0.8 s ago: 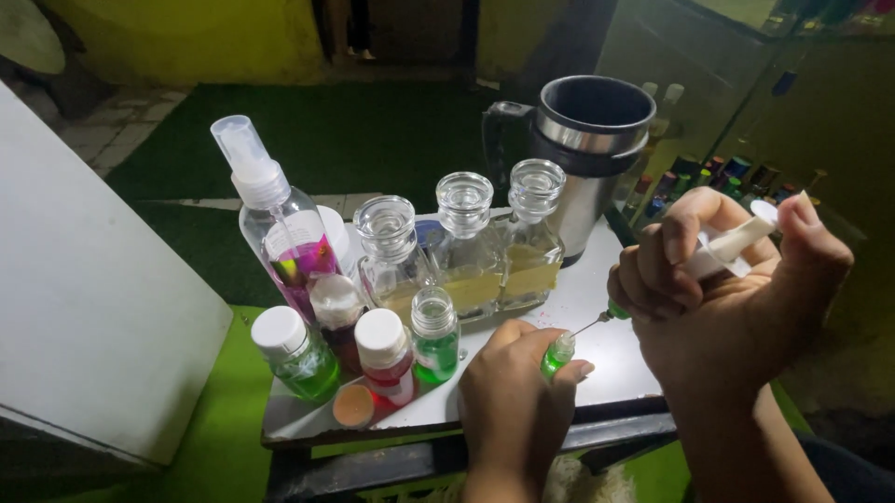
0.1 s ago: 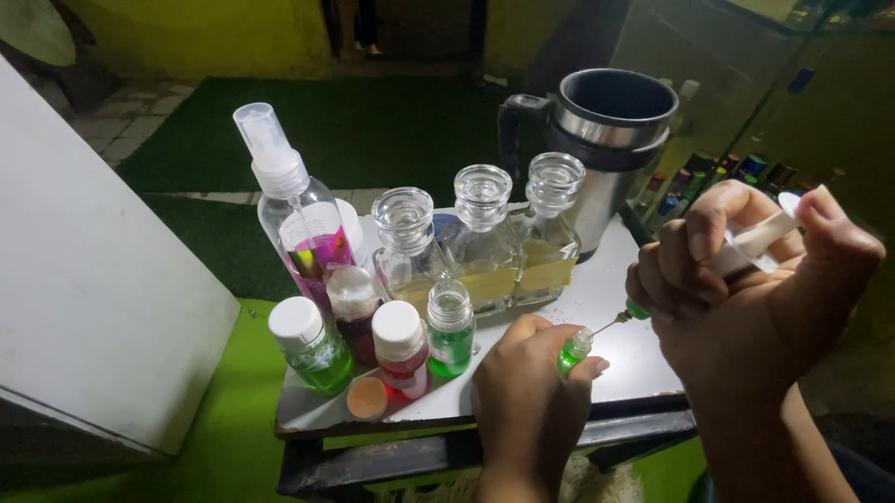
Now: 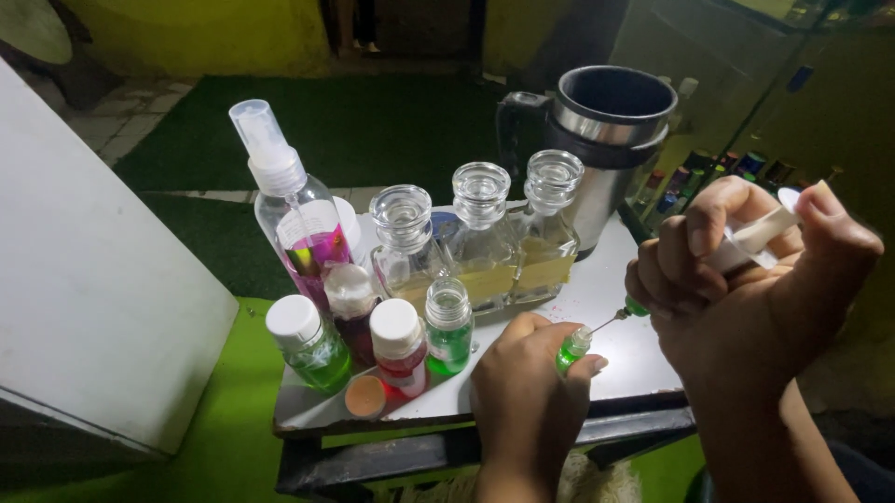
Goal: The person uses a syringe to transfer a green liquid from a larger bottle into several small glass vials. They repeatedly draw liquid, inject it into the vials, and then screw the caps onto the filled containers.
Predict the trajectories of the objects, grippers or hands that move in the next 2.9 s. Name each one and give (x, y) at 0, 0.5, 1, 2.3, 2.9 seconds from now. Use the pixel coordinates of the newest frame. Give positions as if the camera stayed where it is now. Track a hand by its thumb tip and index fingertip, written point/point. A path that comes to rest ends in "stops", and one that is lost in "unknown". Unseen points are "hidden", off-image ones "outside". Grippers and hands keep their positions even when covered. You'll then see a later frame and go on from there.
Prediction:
white plastic syringe with needle: (719, 254) (681, 259) (657, 268) stops
right hand: (802, 197)/(705, 259) (746, 203)/(665, 258) (707, 220)/(643, 261) (701, 227)/(650, 256) (703, 227)/(654, 255)

